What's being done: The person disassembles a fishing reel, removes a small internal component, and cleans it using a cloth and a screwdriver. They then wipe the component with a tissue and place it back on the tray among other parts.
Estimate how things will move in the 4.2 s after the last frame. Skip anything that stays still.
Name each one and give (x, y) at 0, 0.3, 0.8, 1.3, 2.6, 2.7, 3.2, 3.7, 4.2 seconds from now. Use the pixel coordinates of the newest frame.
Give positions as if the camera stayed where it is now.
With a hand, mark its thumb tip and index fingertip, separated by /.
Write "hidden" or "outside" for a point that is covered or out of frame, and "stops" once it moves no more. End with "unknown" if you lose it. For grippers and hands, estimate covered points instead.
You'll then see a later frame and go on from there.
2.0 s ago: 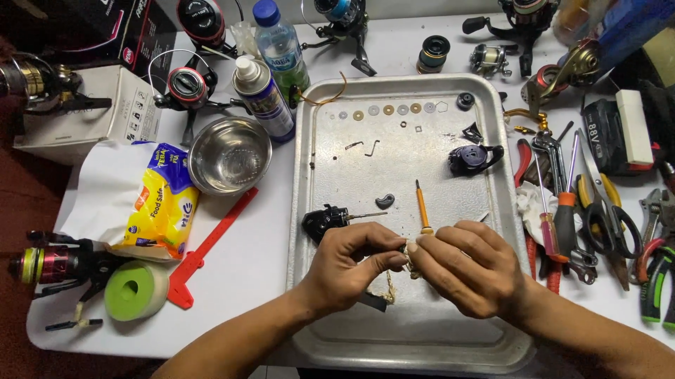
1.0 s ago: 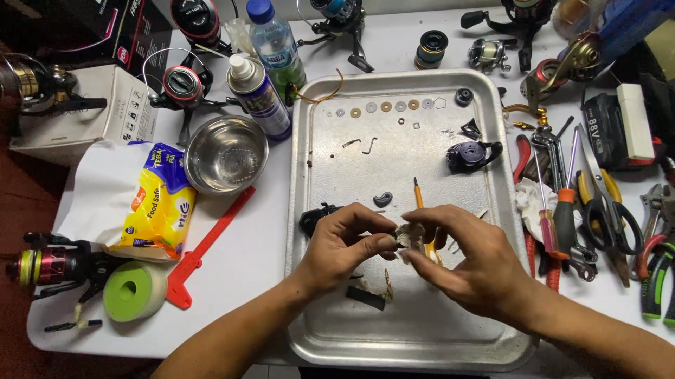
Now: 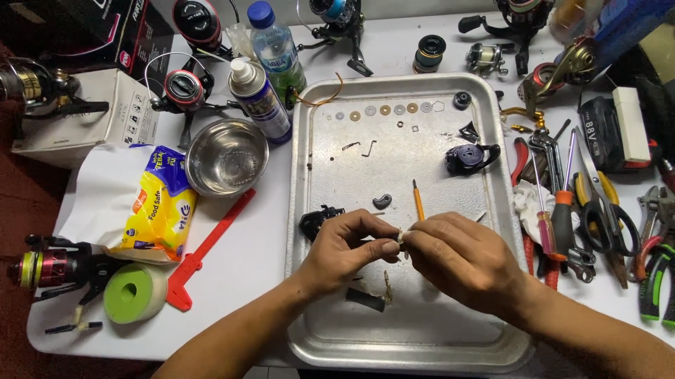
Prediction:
dirty crumpled cloth: (403, 241) (401, 243) (411, 246) (403, 248) (399, 241) (399, 245) (411, 253) (411, 246) (409, 254)
right hand: (411, 251)/(407, 237) (407, 250)/(407, 244) (408, 244)/(406, 230) (406, 252)/(404, 240) (400, 242)/(403, 245) (399, 247)/(401, 250) (408, 252)/(406, 246) (408, 247)/(407, 236) (403, 248)/(402, 243)

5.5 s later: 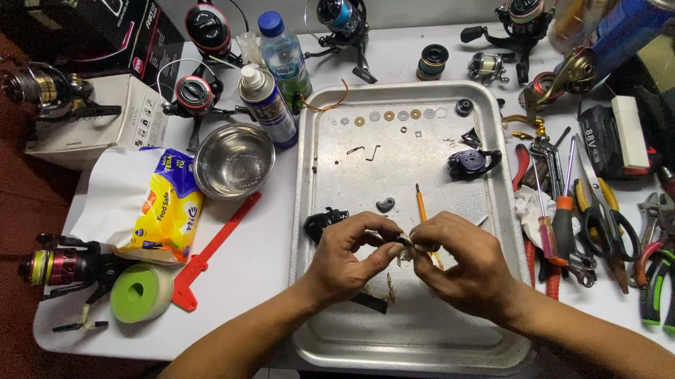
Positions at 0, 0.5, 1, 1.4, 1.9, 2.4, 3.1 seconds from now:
small black round reel part: (404, 241) (403, 243) (405, 257) (403, 273) (403, 278) (388, 243) hidden
dirty crumpled cloth: (407, 251) (433, 231) (434, 238) (436, 249) (434, 250) (428, 245) (419, 229)
left hand: (399, 248)/(399, 233) (398, 243)/(406, 231) (400, 260)/(408, 246) (401, 279)/(407, 261) (400, 286)/(408, 270) (385, 246)/(381, 232) (401, 248)/(402, 240)
right hand: (413, 248)/(413, 243) (436, 218)/(435, 211) (427, 243)/(425, 223) (429, 248)/(415, 241) (432, 254)/(422, 246) (426, 248)/(419, 230) (419, 229)/(415, 216)

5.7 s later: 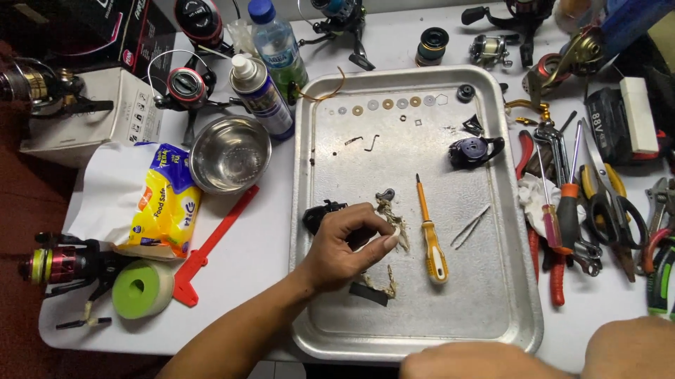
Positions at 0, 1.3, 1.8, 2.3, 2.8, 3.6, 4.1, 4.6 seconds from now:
dirty crumpled cloth: (391, 216) (424, 255) (377, 268) stops
metal tweezers: (470, 226) hidden hidden hidden hidden hidden (469, 236) (416, 220)
small scrap of cloth: hidden (383, 214) (388, 217) (392, 222) (392, 224) (403, 218) (401, 221) (397, 221)
left hand: (394, 240)/(391, 241) (379, 210)/(385, 215) (392, 223)/(399, 224) (387, 222)/(385, 211) (392, 232)/(392, 218) (392, 220)/(393, 226) (394, 229)/(390, 232) (390, 227)/(387, 234)
right hand: outside (415, 243)/(409, 235) (396, 230)/(387, 220) (390, 238)/(386, 218) (405, 223)/(395, 220) (409, 222)/(400, 214) (491, 235)/(471, 226) (428, 225)/(423, 214)

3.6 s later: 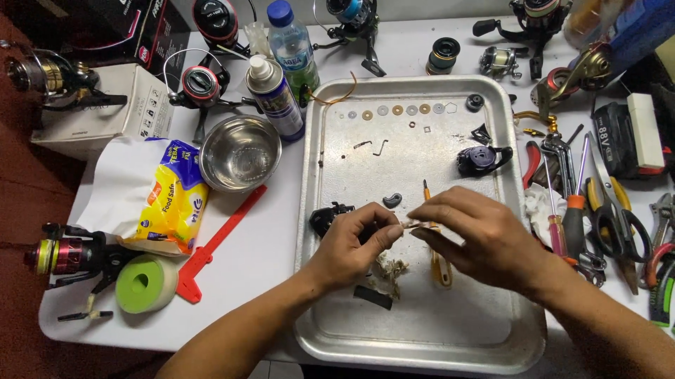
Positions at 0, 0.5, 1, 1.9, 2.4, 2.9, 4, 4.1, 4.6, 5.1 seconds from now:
metal tweezers: hidden (474, 245) (426, 226) (427, 228) (422, 235) (418, 238) (417, 215) stops
small scrap of cloth: (412, 224) (410, 227) (407, 227) (407, 238) (407, 236) (403, 235) (398, 220) (399, 219) (397, 217) (396, 214)
left hand: (401, 226)/(402, 231) (403, 234)/(398, 237) (399, 232)/(396, 239) (408, 243)/(409, 238) (404, 239)/(396, 227) (403, 227)/(400, 232) (391, 215)/(392, 223) (390, 215)/(393, 221) (393, 222)/(392, 213) (393, 214)/(394, 211)
right hand: (418, 228)/(410, 220) (497, 244)/(476, 235) (438, 232)/(433, 220) (423, 233)/(411, 230) (421, 236)/(408, 233) (411, 240)/(396, 220) (427, 215)/(409, 208) (428, 215)/(410, 208) (425, 224)/(411, 210) (426, 221)/(414, 211)

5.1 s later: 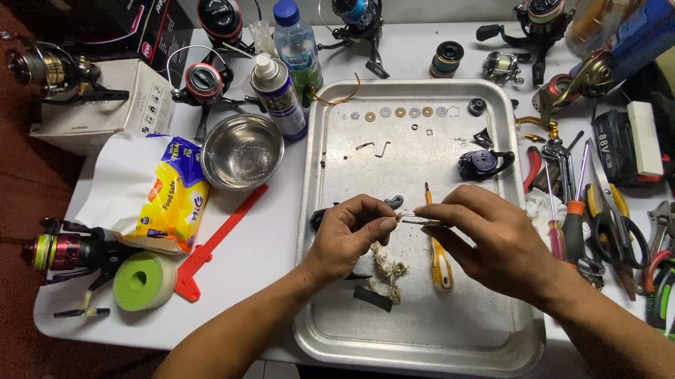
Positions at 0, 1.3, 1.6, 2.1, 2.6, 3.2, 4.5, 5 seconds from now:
small black round reel part: hidden hidden hidden hidden hidden hidden (400, 222) (399, 238)
metal tweezers: (421, 221) (424, 234) (419, 232) (422, 229) (425, 223) (421, 225) (428, 229) (430, 251)
small scrap of cloth: (400, 216) (408, 229) (407, 228) (405, 226) (407, 217) (403, 222) (412, 224) (408, 252)
left hand: (396, 216)/(397, 213) (403, 226)/(406, 225) (403, 229)/(406, 227) (401, 224)/(403, 225) (369, 234)/(386, 189) (384, 231)/(386, 170) (399, 235)/(402, 214) (400, 248)/(404, 229)
right hand: (429, 224)/(419, 213) (425, 234)/(414, 229) (424, 233)/(413, 227) (426, 228)/(417, 224) (430, 224)/(424, 217) (426, 230)/(415, 222) (437, 238)/(426, 230) (431, 259)/(419, 246)

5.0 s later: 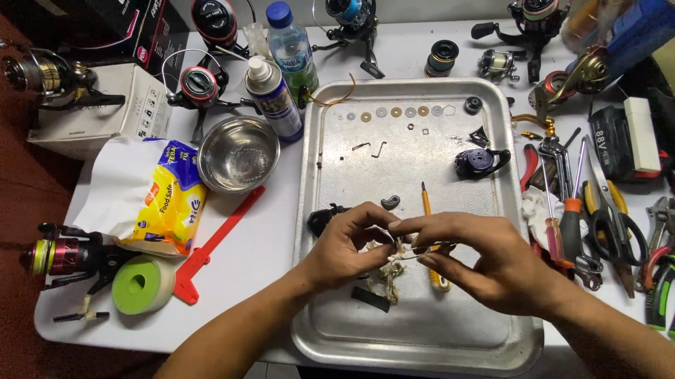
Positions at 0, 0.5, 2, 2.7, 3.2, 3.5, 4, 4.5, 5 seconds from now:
small scrap of cloth: (402, 253) (405, 238) (402, 245) (396, 243) (403, 245) (398, 245) (400, 238) (403, 244) (405, 248)
left hand: (395, 249)/(399, 229) (395, 247)/(394, 224) (396, 262)/(391, 239) (393, 246)/(391, 243) (406, 266)/(397, 247) (399, 250)/(393, 245) (406, 256)/(399, 227) (393, 257)/(392, 234) (393, 248)/(397, 238)
right hand: (425, 260)/(413, 247) (432, 246)/(419, 234) (426, 258)/(423, 245) (413, 257)/(414, 258) (421, 262)/(420, 251) (418, 264)/(417, 253) (421, 250)/(421, 249) (420, 261)/(418, 253) (426, 262)/(420, 255)

